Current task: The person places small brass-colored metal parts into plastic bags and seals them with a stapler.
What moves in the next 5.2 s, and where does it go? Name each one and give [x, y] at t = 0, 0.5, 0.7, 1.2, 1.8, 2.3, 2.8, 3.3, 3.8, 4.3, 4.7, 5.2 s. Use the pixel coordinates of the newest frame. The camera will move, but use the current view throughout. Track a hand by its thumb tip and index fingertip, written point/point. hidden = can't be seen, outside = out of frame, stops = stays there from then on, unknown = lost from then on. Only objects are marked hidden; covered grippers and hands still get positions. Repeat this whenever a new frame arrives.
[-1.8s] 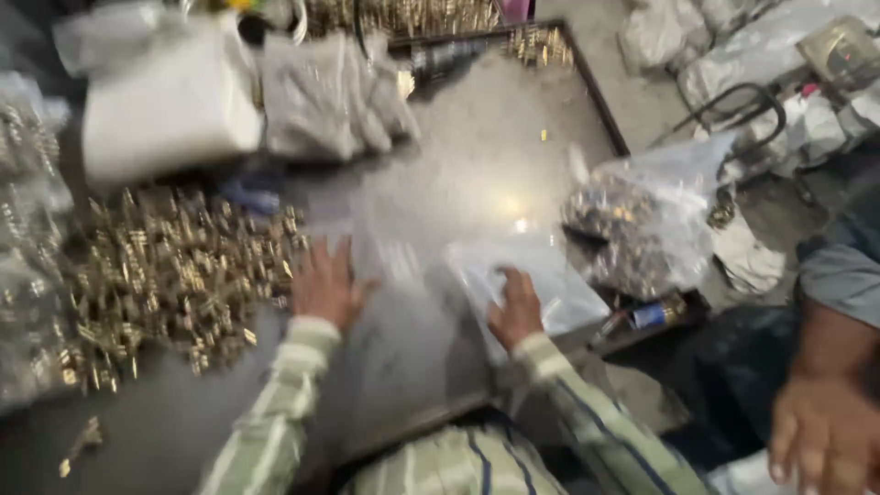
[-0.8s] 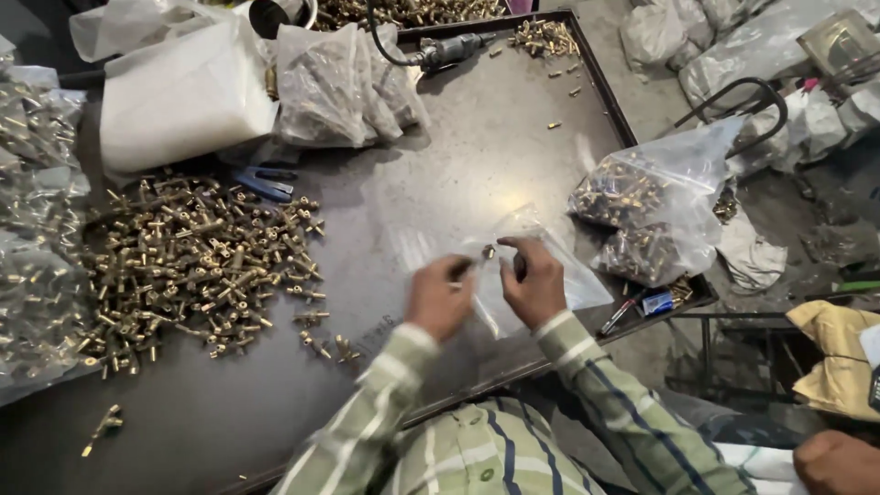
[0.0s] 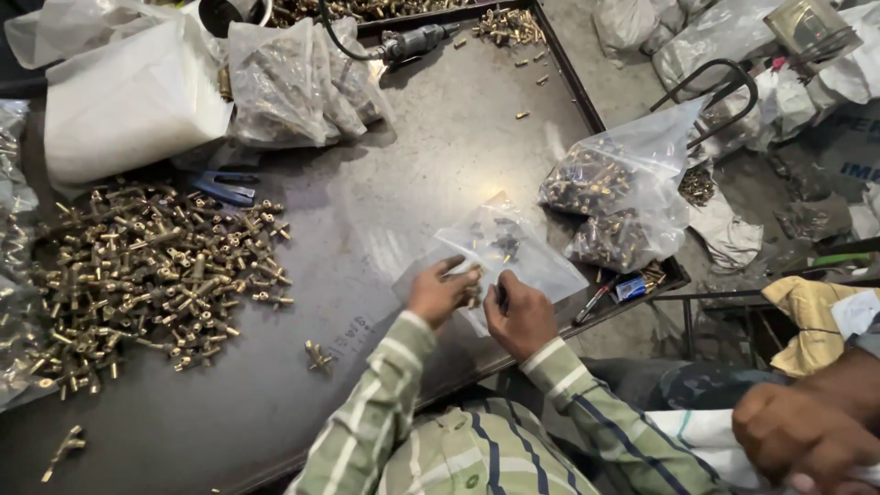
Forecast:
clear plastic bag with brass parts: [506, 261] [503, 265] [503, 265] [503, 265] [503, 265] [503, 265] [517, 239] [509, 240] [523, 225] [513, 248] [517, 248] [504, 240]
handful of brass parts: hidden hidden hidden [261, 311] [219, 386] [319, 354] [407, 288] [472, 271] [476, 207] [432, 280] [419, 282] [410, 232]
left hand: [464, 279]/[462, 268] [342, 344]/[304, 343] [310, 347]/[293, 343] [237, 328]/[235, 314] [193, 359]/[221, 359] [294, 338]/[327, 334] [383, 283]/[422, 275] [456, 254]/[478, 249] [465, 197]/[468, 202] [406, 254]/[439, 247] [407, 280]/[422, 246] [422, 232]/[415, 218]
right hand: [486, 291]/[501, 297] [440, 332]/[449, 326] [384, 330]/[388, 324] [270, 294]/[272, 270] [272, 344]/[288, 313] [343, 357]/[368, 348] [513, 287]/[527, 305] [510, 279]/[523, 298] [513, 265]/[529, 276] [502, 267]/[518, 246] [506, 266]/[506, 240] [503, 253]/[499, 230]

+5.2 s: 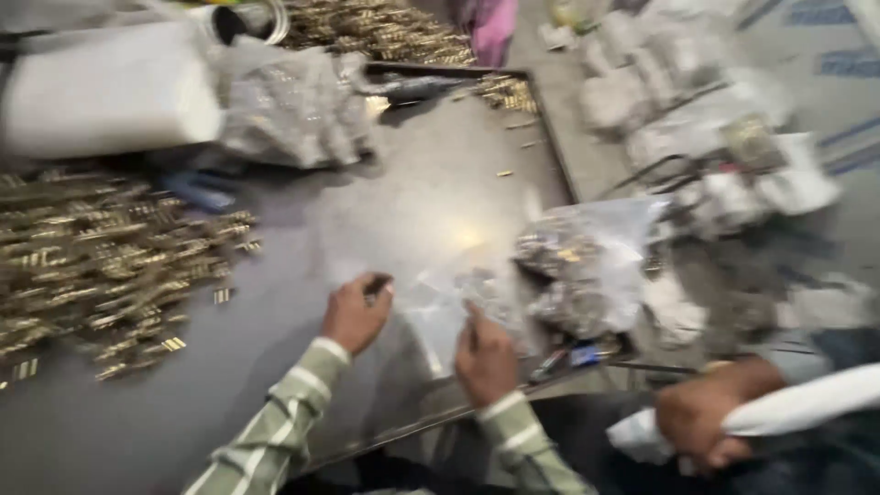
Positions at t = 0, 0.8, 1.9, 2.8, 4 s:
clear plastic bag with brass parts: [465, 309] [437, 332] [437, 332] [461, 337] [472, 395]
handful of brass parts: hidden [248, 322] [305, 371] [346, 352] hidden
left hand: [386, 289]/[381, 273] [249, 298]/[224, 286] [276, 348]/[279, 346] [334, 329]/[358, 329] [314, 399]/[304, 379]
right hand: [462, 327]/[462, 303] [370, 363]/[372, 350] [336, 392]/[335, 375] [462, 353]/[456, 306] [378, 430]/[389, 407]

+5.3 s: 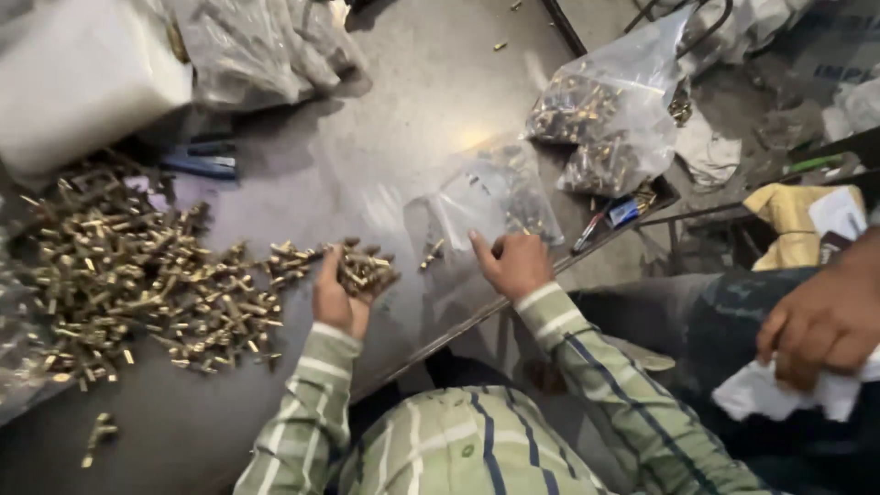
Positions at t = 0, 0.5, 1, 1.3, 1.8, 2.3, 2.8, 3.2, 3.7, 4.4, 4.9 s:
clear plastic bag with brass parts: [495, 203] [502, 230] [484, 241] [484, 241] [484, 241] [480, 240] [466, 256] stops
handful of brass parts: [289, 264] [289, 264] [320, 320] [256, 372] [251, 378] hidden hidden hidden hidden hidden hidden
handful of brass parts: hidden hidden hidden hidden hidden hidden [200, 396] [281, 375] [327, 363] [319, 360] hidden
left hand: [334, 257]/[356, 250] [427, 256]/[425, 246] [332, 329]/[321, 308] [266, 344]/[283, 321] [269, 327]/[305, 318] [409, 238]/[425, 237] [246, 393]/[170, 398] [291, 389]/[267, 371] [297, 350]/[249, 339] [293, 331]/[322, 328] [376, 292]/[352, 282]
right hand: [469, 255]/[490, 270] [476, 280]/[484, 290] [416, 315]/[407, 301] [368, 304]/[373, 287] [330, 328]/[328, 312] [469, 249]/[440, 217] [312, 371]/[308, 345] [379, 333]/[376, 323] [346, 358]/[369, 351] [371, 307]/[369, 289] [463, 241]/[444, 219]

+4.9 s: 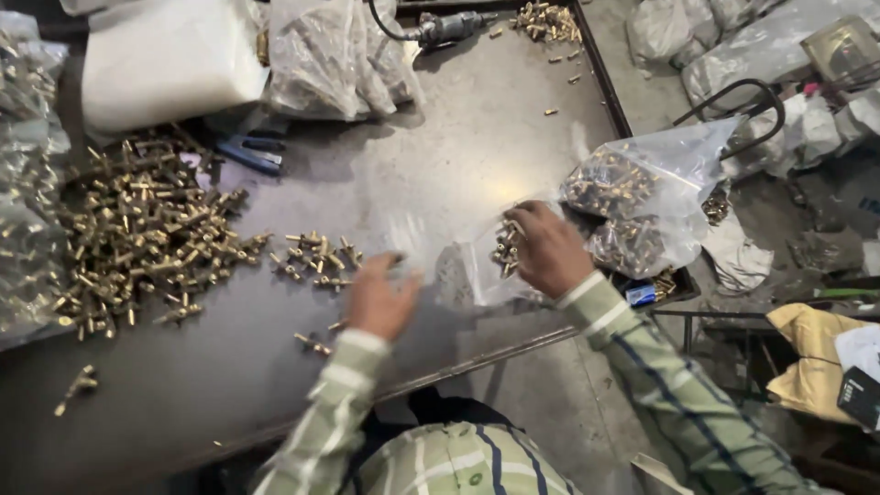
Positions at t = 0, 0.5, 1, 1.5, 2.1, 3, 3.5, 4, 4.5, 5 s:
clear plastic bag with brass parts: [516, 261] [525, 260] [525, 260] [525, 260] [521, 263] [526, 257] stops
handful of brass parts: [316, 260] [316, 260] [329, 255] [334, 274] [409, 272] hidden hidden hidden hidden hidden
handful of brass parts: hidden hidden hidden hidden [311, 260] [297, 260] [320, 250] [419, 258] hidden hidden
left hand: [418, 274]/[397, 257] [315, 353]/[304, 334] [328, 251]/[306, 250] [328, 285]/[329, 282] [401, 242]/[422, 249] [304, 267]/[269, 264] [330, 254]/[332, 243] [410, 235]/[424, 243] [302, 234]/[254, 209] [351, 304]/[338, 277]
right hand: [515, 246]/[503, 221] [363, 333]/[358, 316] [354, 250]/[360, 238] [387, 270]/[390, 265] [520, 239]/[502, 224] [335, 274]/[344, 247] [414, 284]/[423, 271] [545, 259]/[535, 221] [519, 248]/[516, 219] [418, 299]/[413, 275]

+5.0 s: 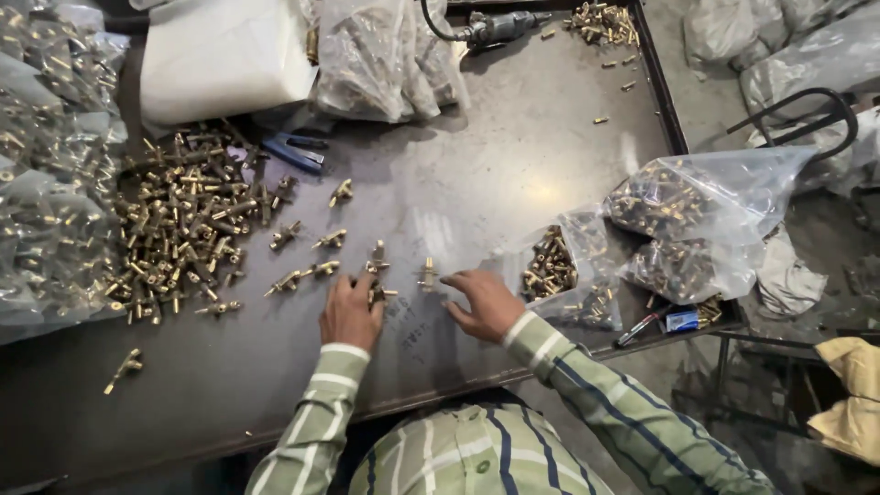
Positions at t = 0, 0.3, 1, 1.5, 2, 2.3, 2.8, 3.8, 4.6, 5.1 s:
clear plastic bag with brass parts: [564, 272] [564, 272] [564, 272] [564, 278] [564, 265] [564, 265] [564, 265] [577, 276] [608, 273] [675, 174]
handful of brass parts: [374, 282] [325, 299] [337, 295] [544, 272] hidden hidden hidden hidden hidden hidden
handful of brass parts: hidden hidden hidden [317, 254] [298, 280] [298, 237] [346, 222] hidden hidden hidden
left hand: [382, 303]/[371, 275] [340, 302]/[332, 292] [314, 259]/[347, 266] [513, 237]/[533, 243] [303, 286]/[288, 274] [302, 239]/[286, 226] [348, 225]/[338, 207] [520, 244]/[528, 239] [588, 214]/[579, 216] [705, 124]/[708, 118]
right hand: [449, 304]/[446, 279] [446, 292]/[462, 271] [371, 272]/[386, 253] [575, 319]/[567, 228] [359, 264]/[359, 234] [350, 275]/[346, 254] [454, 285]/[454, 277] [551, 318]/[565, 314] [697, 301]/[707, 315] [773, 114]/[799, 127]

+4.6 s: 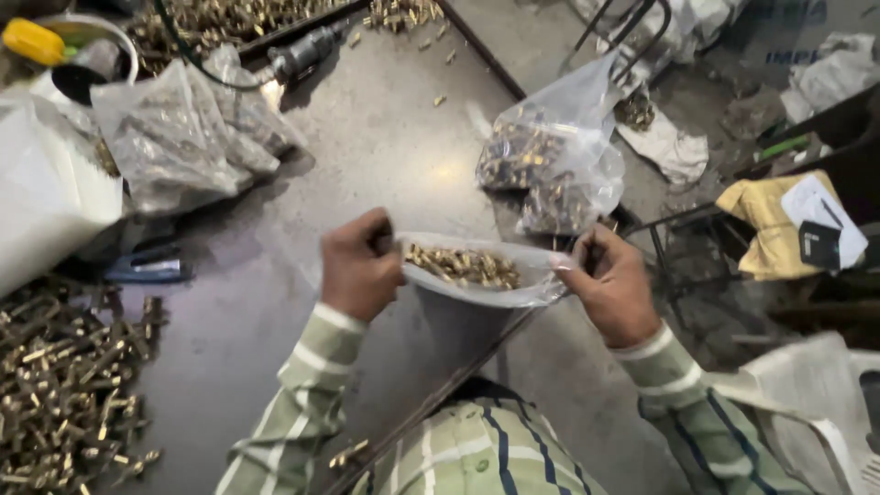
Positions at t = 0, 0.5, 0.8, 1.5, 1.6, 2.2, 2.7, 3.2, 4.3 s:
clear plastic bag with brass parts: [474, 268] [481, 162] [508, 83] [477, 88] stops
empty clear plastic bag: hidden hidden hidden hidden hidden [20, 177] [372, 311] [404, 345] [226, 305]
empty clear plastic bag: hidden hidden hidden hidden hidden hidden [361, 327] [408, 359] [358, 382]
left hand: [404, 246]/[396, 253] [448, 121]/[445, 116] [501, 77]/[500, 67] [64, 194]/[51, 192] [72, 203]/[57, 214] [76, 202]/[56, 214] [298, 227]/[281, 237] [356, 294]/[349, 289] [140, 226]/[136, 228]
right hand: [549, 265]/[564, 272] [527, 60]/[552, 64] outside [480, 197]/[498, 199] [467, 235]/[483, 234] [428, 284]/[437, 284] [392, 261]/[393, 244] [429, 259]/[437, 261] [243, 280]/[233, 254]

